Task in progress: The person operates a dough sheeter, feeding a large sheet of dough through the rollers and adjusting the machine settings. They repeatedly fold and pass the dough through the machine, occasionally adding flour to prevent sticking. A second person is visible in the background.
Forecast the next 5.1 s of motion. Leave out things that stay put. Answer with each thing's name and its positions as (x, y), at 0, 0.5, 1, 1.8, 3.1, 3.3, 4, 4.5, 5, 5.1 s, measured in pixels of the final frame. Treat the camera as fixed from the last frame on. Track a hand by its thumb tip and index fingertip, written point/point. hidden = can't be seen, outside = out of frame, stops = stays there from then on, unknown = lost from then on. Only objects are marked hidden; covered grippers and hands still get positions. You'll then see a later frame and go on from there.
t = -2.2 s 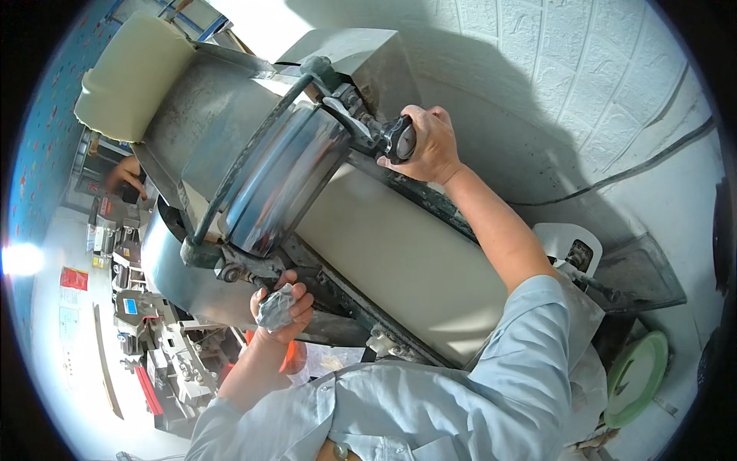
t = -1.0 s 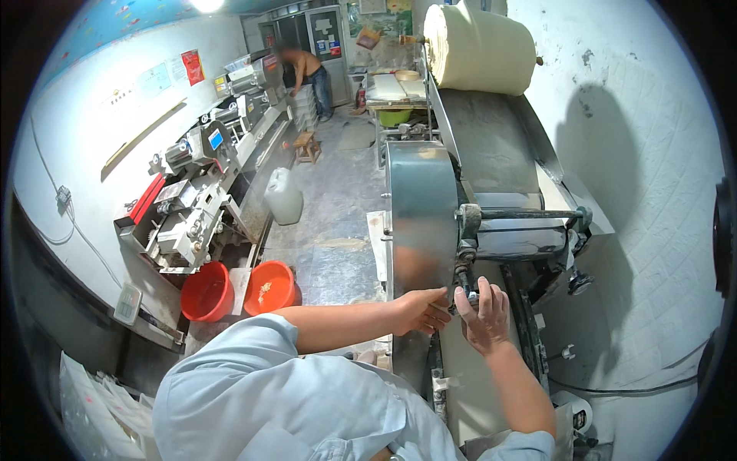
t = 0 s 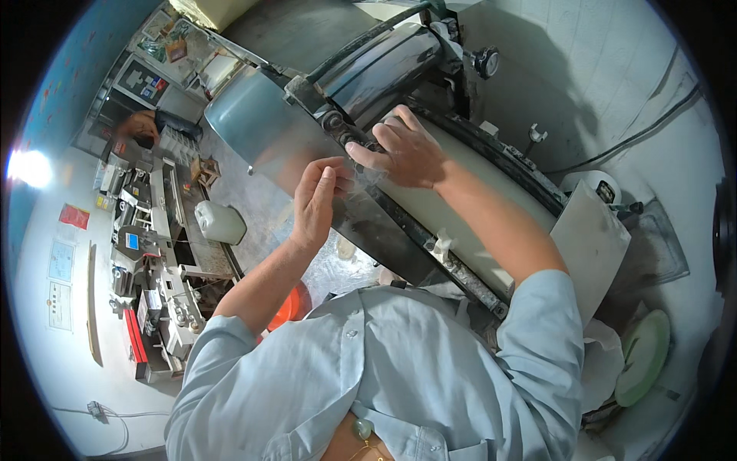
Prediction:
left hand: (327, 170)/(342, 160) (333, 161)/(337, 144) (334, 171)/(330, 140) (349, 168)/(343, 129) (358, 154)/(357, 124) (362, 152)/(358, 125) (358, 169)/(347, 137) (353, 168)/(349, 146) (353, 165)/(351, 142) (356, 164)/(355, 135)
right hand: (381, 151)/(354, 149) (352, 188)/(386, 134) (374, 155)/(351, 149) (378, 147)/(352, 148) (368, 165)/(365, 143) (368, 170)/(365, 145) (456, 93)/(488, 79) (458, 68)/(487, 60) (459, 70)/(465, 69) (431, 98)/(445, 85)

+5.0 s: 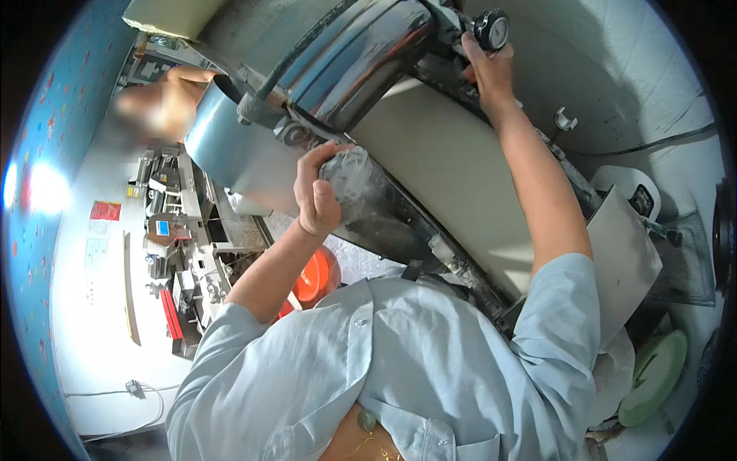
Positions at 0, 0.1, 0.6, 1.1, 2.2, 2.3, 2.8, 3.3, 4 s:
large rolled dough sheet: (170, 16) (170, 16) (170, 16) (170, 16) outside outside outside stops
left hand: (320, 183)/(327, 147) (321, 184)/(330, 140) (325, 186)/(329, 141) (338, 180)/(350, 142) outside outside outside outside (186, 6)/(178, 1)
right hand: (459, 42)/(471, 39) (424, 81)/(444, 61) (363, 191)/(346, 136) (370, 189)/(363, 138) (378, 8)/outside outside outside outside outside

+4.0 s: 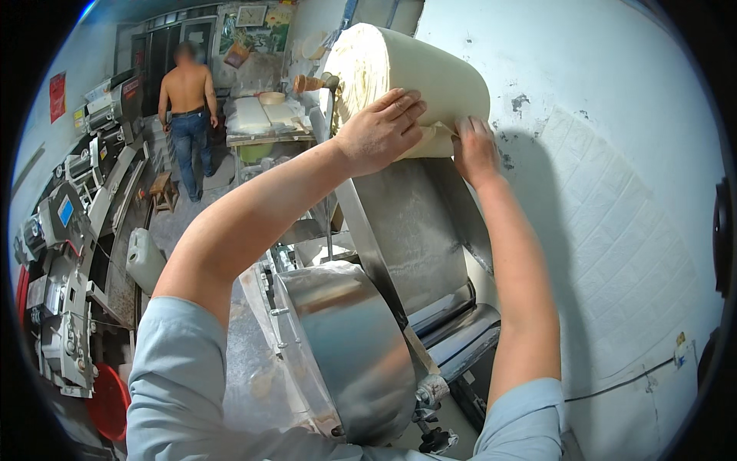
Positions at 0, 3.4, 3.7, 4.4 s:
large rolled dough sheet: (409, 95) (424, 242) (429, 238) (419, 213)
left hand: (405, 140)/(412, 125) (398, 277)/(394, 233) (401, 273)/(403, 234) (401, 139)/(421, 96)

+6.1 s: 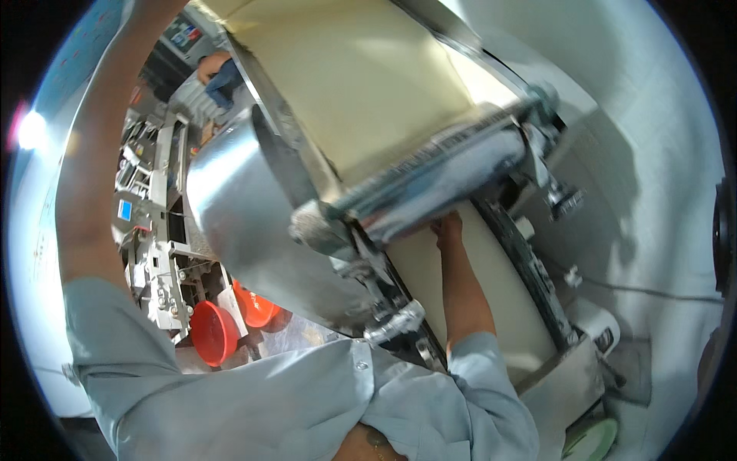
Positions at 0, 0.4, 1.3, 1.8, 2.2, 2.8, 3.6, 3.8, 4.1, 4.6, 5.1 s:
large rolled dough sheet: (357, 92) (344, 84) (450, 252) (450, 260) (461, 266) (475, 286) stops
left hand: outside (430, 317)/(432, 304) (443, 288)/(448, 292) (458, 336)/(449, 325) (457, 279)/(451, 251) (467, 283)/(466, 256) (469, 283)/(478, 263) (470, 283)/(480, 259) (471, 281)/(478, 257) (470, 277)/(481, 260) (478, 268)/(483, 247)
right hand: (443, 208)/(444, 206) (448, 201)/(454, 179) (493, 250)/(493, 244) (497, 256)/(504, 247) (510, 273)/(514, 264) (622, 374)/(628, 375) (648, 351)/(645, 357) (647, 347)/(643, 356) (598, 414)/(589, 404) (542, 436)/(543, 433) (546, 445)/(544, 434)

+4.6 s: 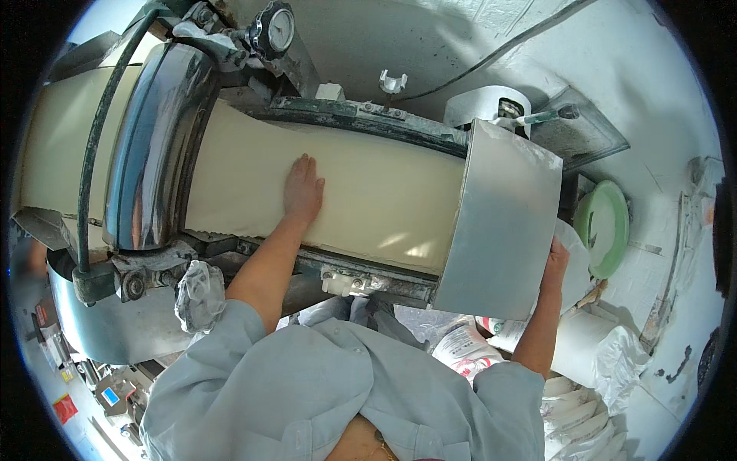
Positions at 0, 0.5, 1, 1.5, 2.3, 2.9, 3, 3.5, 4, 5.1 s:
large rolled dough sheet: (328, 190) (333, 184) (254, 166) (335, 155) (288, 167) (265, 180) stops
wooden rolling pin: hidden hidden (612, 306) (583, 291) (580, 329) (360, 171) (318, 184) (327, 182) (366, 266) hidden
left hand: (325, 180)/(318, 158) (325, 167)/(311, 146) (303, 165)/(297, 144) (365, 183)/(353, 188) (285, 196)/(269, 176) (274, 347)/(269, 313) (106, 351)/(87, 322) (41, 186)/(32, 168) (65, 308)/(49, 293) (135, 217)/(139, 213)
right hand: (541, 241)/(540, 237) (555, 245)/(542, 237) (525, 248)/(521, 245) (566, 290)/(564, 294) (580, 326)/(580, 322) (370, 187)/(369, 179) (314, 189)/(319, 194) (308, 197)/(321, 205) (412, 295)/(416, 301) (105, 210)/(108, 210)

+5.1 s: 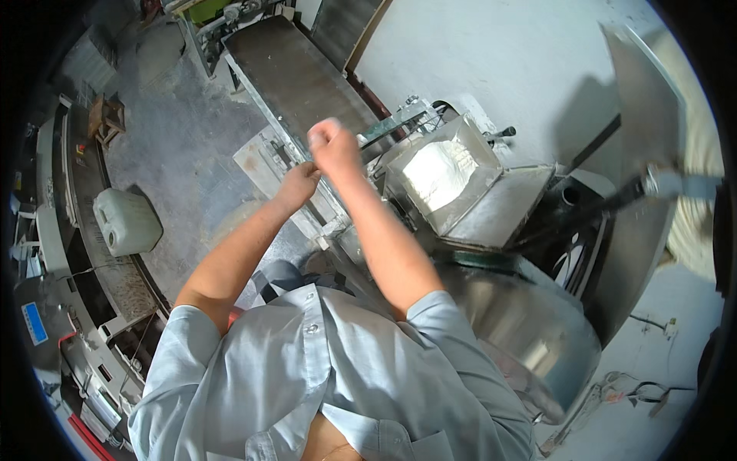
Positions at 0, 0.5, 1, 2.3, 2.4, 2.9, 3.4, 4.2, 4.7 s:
left hand: (318, 176)/(319, 172) (384, 168)/(384, 167) (400, 169)/(395, 171) (397, 169)/(396, 170) (402, 157)/(401, 161) (414, 142)/(408, 147) (402, 161)/(398, 162) (341, 144)/(344, 142) (319, 152)/(321, 152)
right hand: (319, 134)/(319, 136) (507, 132)/(516, 136) (526, 136)/(529, 147) (460, 124)/(461, 126) (444, 134)/(444, 138) (436, 144)/(440, 147) (433, 143)/(438, 147) (443, 178)/(451, 166) (517, 214)/(548, 208)

